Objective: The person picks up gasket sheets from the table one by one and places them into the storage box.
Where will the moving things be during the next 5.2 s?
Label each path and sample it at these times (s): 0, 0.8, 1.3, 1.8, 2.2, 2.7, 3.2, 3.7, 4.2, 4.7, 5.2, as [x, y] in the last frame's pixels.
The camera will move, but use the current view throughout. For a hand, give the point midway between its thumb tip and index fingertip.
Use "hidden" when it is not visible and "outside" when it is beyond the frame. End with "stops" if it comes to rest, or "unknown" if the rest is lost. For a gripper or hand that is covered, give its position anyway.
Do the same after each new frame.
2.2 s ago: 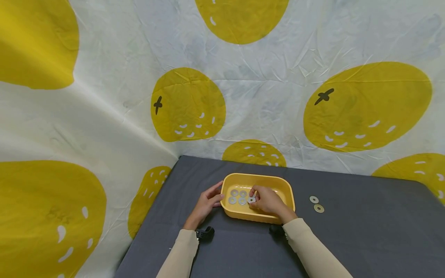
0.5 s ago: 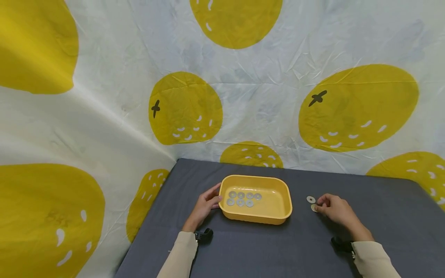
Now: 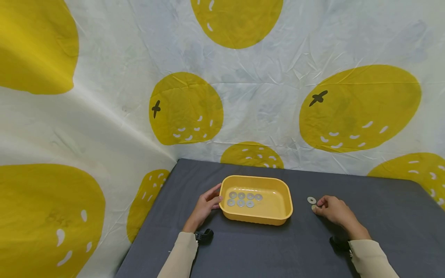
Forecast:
silver ring gasket: [316, 208] [318, 207] [311, 201] [304, 193] [296, 190] [286, 188] [275, 188] [262, 190] [250, 196] [241, 201] [236, 204]
right hand: [322, 209] [319, 209] [315, 203] [307, 196] [299, 192] [289, 189] [278, 189] [265, 192] [253, 199] [244, 204] [238, 206]

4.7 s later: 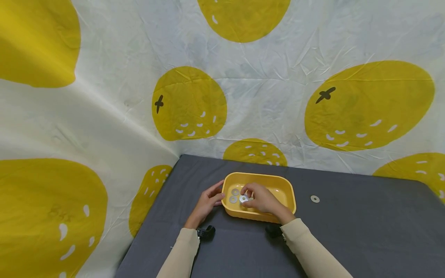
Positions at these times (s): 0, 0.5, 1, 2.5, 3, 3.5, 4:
silver ring gasket: [244, 199] [239, 202] [236, 203] [236, 207] stops
right hand: [247, 202] [241, 204] [239, 205] [313, 184] [321, 198] stops

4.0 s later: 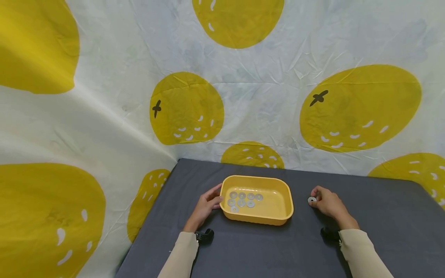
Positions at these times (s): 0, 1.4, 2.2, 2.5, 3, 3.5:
silver ring gasket: [312, 201] [291, 187] [270, 188] [261, 191] [250, 201] [246, 205]
right hand: [317, 201] [293, 188] [272, 189] [264, 194] [252, 203] [248, 208]

